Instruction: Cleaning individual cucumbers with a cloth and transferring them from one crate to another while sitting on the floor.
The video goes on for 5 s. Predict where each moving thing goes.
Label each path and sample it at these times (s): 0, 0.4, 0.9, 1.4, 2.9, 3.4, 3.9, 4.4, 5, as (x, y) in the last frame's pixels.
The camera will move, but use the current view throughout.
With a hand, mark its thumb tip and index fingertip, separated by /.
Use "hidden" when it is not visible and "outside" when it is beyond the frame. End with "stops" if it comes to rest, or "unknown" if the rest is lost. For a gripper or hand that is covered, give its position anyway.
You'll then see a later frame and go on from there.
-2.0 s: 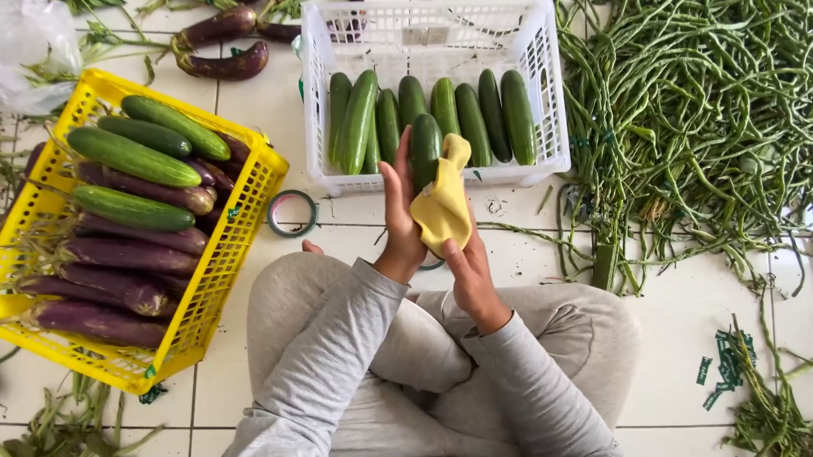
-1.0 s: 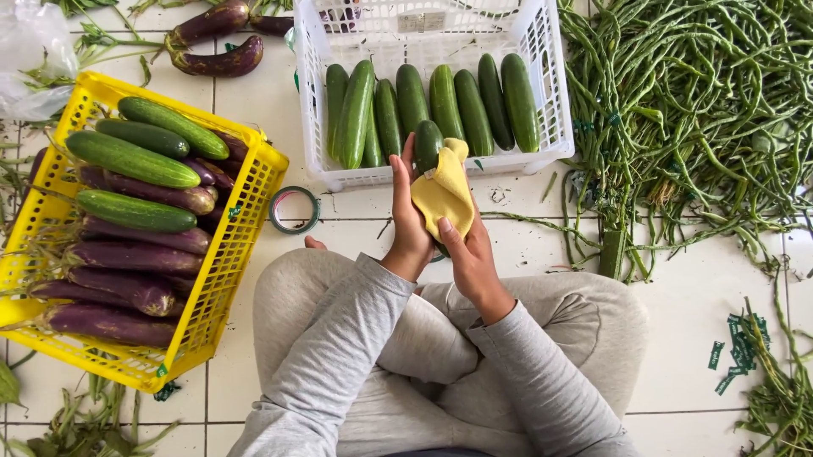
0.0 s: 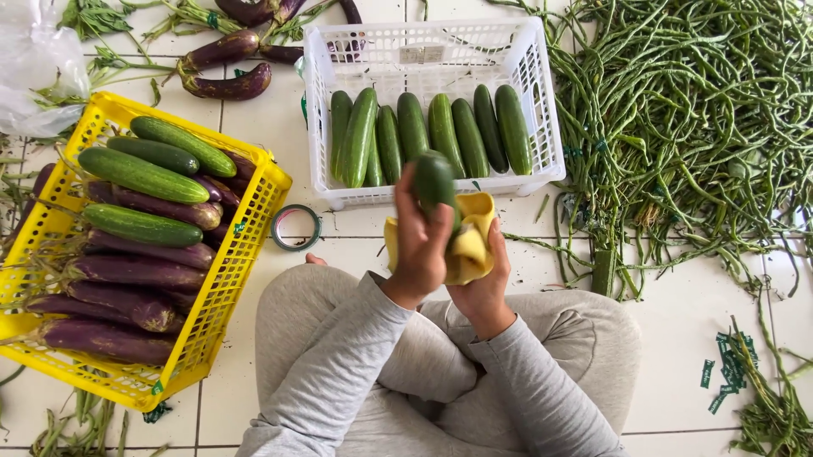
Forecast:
dark green cucumber: (437, 193) (494, 220) (501, 248) (504, 241) (515, 267) (517, 261) (529, 265) (468, 202) (475, 189)
yellow cloth: (467, 241) (545, 212) (547, 224) (537, 213) (558, 245) (561, 233) (566, 230) (486, 198) (545, 207)
left hand: (449, 206)/(420, 157) (482, 239)/(470, 195) (481, 272)/(475, 239) (471, 262)/(471, 233) (498, 293)/(493, 271) (496, 289)/(488, 266) (517, 298)/(499, 291) (451, 205)/(470, 234) (469, 206)/(434, 160)
right hand: (500, 224)/(471, 214) (573, 203)/(568, 202) (580, 221)/(566, 227) (572, 206)/(564, 211) (597, 232)/(587, 239) (605, 220)/(594, 226) (631, 215)/(606, 228) (484, 219)/(455, 235) (520, 232)/(545, 202)

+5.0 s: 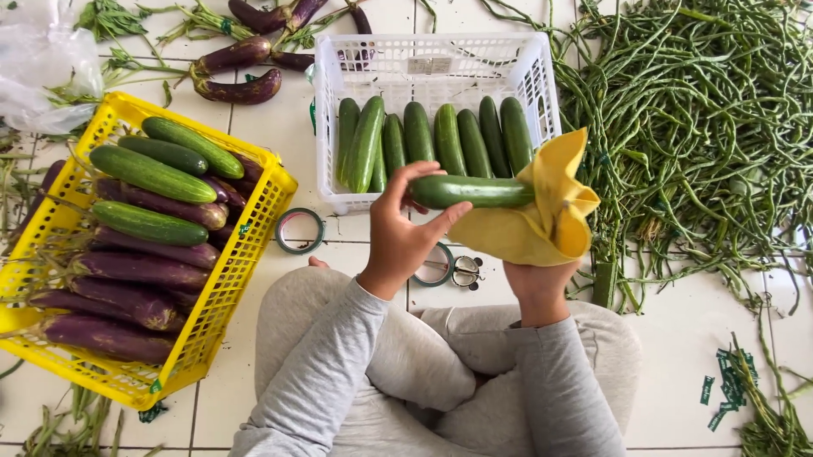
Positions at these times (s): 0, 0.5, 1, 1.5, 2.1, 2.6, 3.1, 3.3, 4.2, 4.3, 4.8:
dark green cucumber: (473, 193) (440, 190) (505, 219) (498, 235) (497, 242) (493, 243) (483, 243) (485, 244) (487, 263) (493, 270) (486, 277)
yellow cloth: (540, 213) (447, 251) (518, 224) (534, 228) (543, 213) (508, 216) (511, 224) (516, 223) (509, 236) (523, 252) (521, 267)
left hand: (467, 207)/(435, 163) (440, 188)/(437, 149) (489, 258)/(510, 196) (503, 259)/(488, 212) (486, 262)/(482, 237) (482, 263)/(475, 241) (483, 258)/(471, 239) (484, 263)/(472, 243) (490, 278)/(469, 272) (509, 291)/(494, 275) (490, 296)/(474, 280)
right hand: (516, 238)/(540, 209) (462, 255)/(439, 247) (549, 214)/(509, 195) (570, 210)/(530, 200) (578, 212)/(574, 191) (540, 201)/(525, 194) (541, 208)/(534, 181) (606, 220)/(548, 193) (527, 206)/(534, 216) (574, 230)/(563, 223) (569, 258)/(557, 236)

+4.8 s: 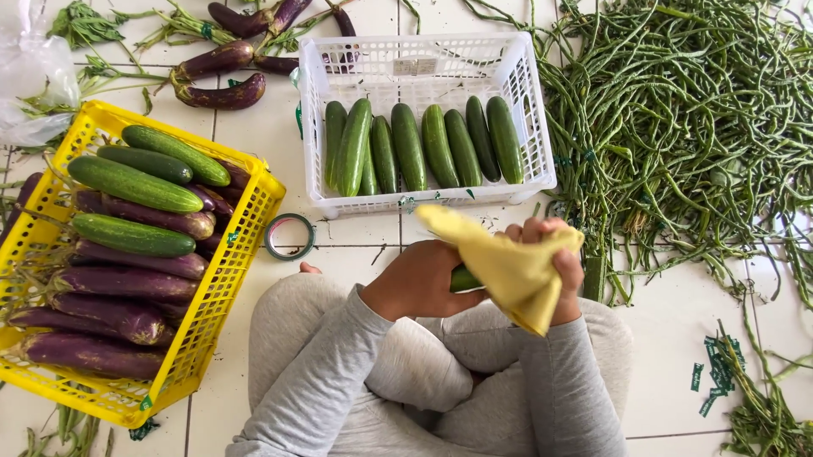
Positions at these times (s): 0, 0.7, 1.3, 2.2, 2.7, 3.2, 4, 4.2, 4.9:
dark green cucumber: (480, 275) (497, 261) (391, 171) (478, 224) (499, 258) (502, 255) (511, 241) (510, 264) (519, 248)
yellow cloth: (514, 264) (541, 238) (409, 269) (542, 236) (560, 256) (539, 246) (539, 226) (554, 260) (535, 233)
left hand: (484, 294)/(468, 278) (468, 221)/(477, 294) (352, 193)/(384, 169) (475, 241)/(444, 192) (496, 288)/(495, 259) (493, 290)/(488, 272) (497, 266)/(487, 248) (489, 290)/(487, 265) (502, 283)/(492, 261)
right hand: (561, 253)/(548, 232) (510, 200)/(516, 194) (417, 292)/(431, 212) (534, 260)/(534, 201) (556, 289)/(581, 214) (592, 222)/(573, 204) (572, 190)/(562, 198) (579, 241)/(575, 233) (585, 200)/(568, 208)

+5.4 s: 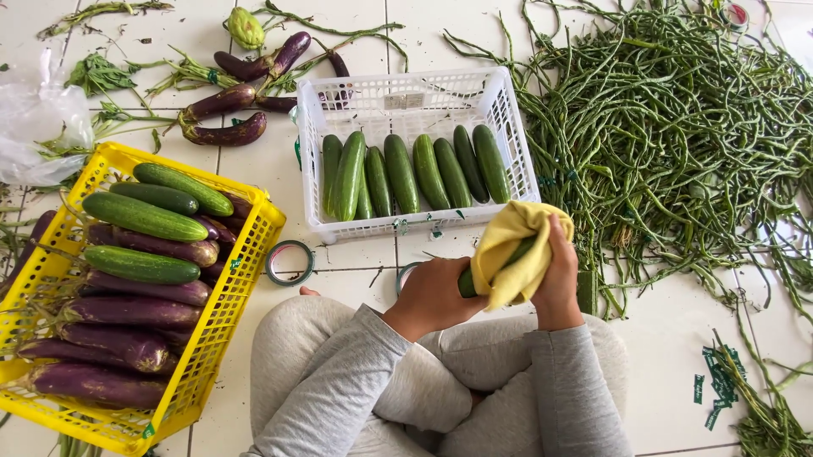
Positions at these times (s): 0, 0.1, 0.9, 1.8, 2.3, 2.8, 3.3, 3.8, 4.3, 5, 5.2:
dark green cucumber: (498, 265) (482, 271) (480, 283) (487, 284) (497, 283) (444, 248) (425, 255) (376, 246) (445, 232) (395, 157) (394, 145)
yellow cloth: (517, 250) (501, 249) (501, 254) (516, 261) (547, 268) (484, 260) (440, 277) (419, 278) (494, 278) (525, 255) (516, 250)
left hand: (482, 289)/(460, 277) (482, 289)/(460, 277) (488, 293)/(463, 283) (487, 297)/(472, 282) (502, 306)/(503, 289) (411, 229)/(446, 226) (417, 225)/(430, 234) (326, 208)/(353, 198) (473, 249)/(462, 213) (419, 148)/(375, 124) (410, 152)/(376, 112)
right hand: (530, 211)/(528, 222) (530, 211)/(528, 222) (536, 214)/(531, 222) (545, 212)/(540, 223) (574, 220)/(562, 226) (493, 236)/(483, 232) (436, 278)/(451, 222) (422, 289)/(425, 243) (530, 233)/(515, 242) (574, 226)/(559, 223) (560, 223)/(546, 222)

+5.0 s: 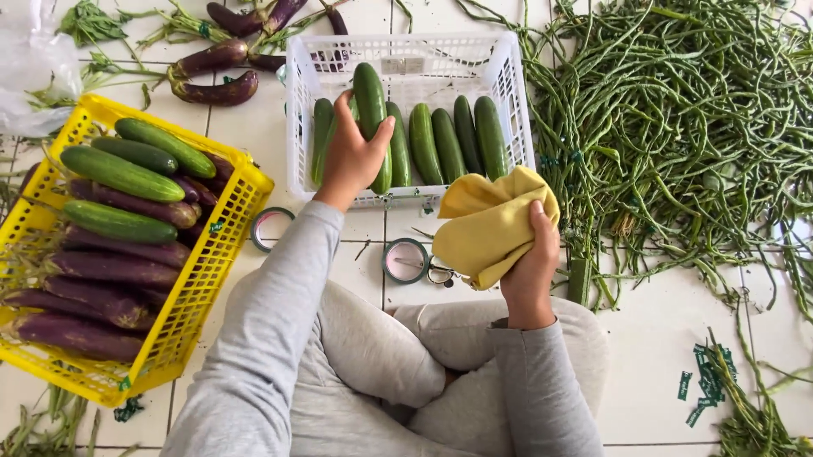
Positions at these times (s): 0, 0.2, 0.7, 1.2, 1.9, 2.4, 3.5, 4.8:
dark green cucumber: (372, 124) (375, 113) (375, 142) stops
yellow cloth: (493, 228) (485, 223) (476, 223) (462, 230) (284, 314) (280, 298) (433, 248) (428, 416)
long light green cucumber: (122, 174) (122, 174) (122, 174) (122, 174) (122, 174) (116, 160) (397, 214) (428, 435)
left hand: (394, 116)/(353, 89) (390, 120)/(358, 76) (397, 144)/(373, 126) (354, 219)/(315, 187) (156, 294)/(79, 275) (191, 203)/(152, 150) (359, 172)/(374, 147) (421, 428)/(419, 364)
right hand: (542, 202)/(530, 199) (529, 198)/(519, 198) (515, 196)/(507, 195) (496, 202)/(490, 199) (302, 368)/(284, 315) (285, 362)/(274, 308) (429, 248)/(443, 218) outside/(436, 390)

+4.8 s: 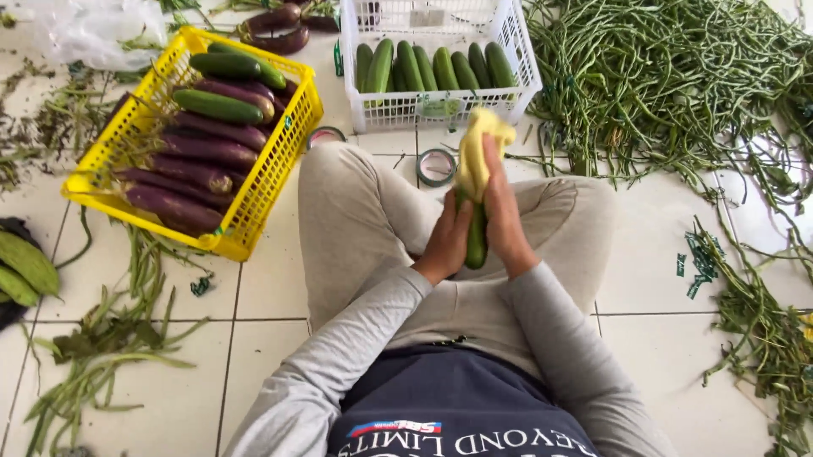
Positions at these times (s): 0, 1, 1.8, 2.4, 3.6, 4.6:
yellow cloth: (480, 152) (480, 168) (487, 181) (499, 172) (541, 192) (533, 168)
long light green cucumber: (474, 209) (464, 196) (466, 179) (473, 189) (510, 216) (497, 206)
left hand: (470, 195)/(460, 182) (453, 191)/(461, 169) (453, 173)/(460, 158) (465, 183)/(471, 169) (490, 244)/(488, 207) (480, 236)/(481, 201)
right hand: (491, 179)/(485, 137) (480, 187)/(495, 150) (498, 188)/(478, 187) (498, 182)/(480, 170) (592, 165)/(561, 156) (539, 159)/(534, 162)

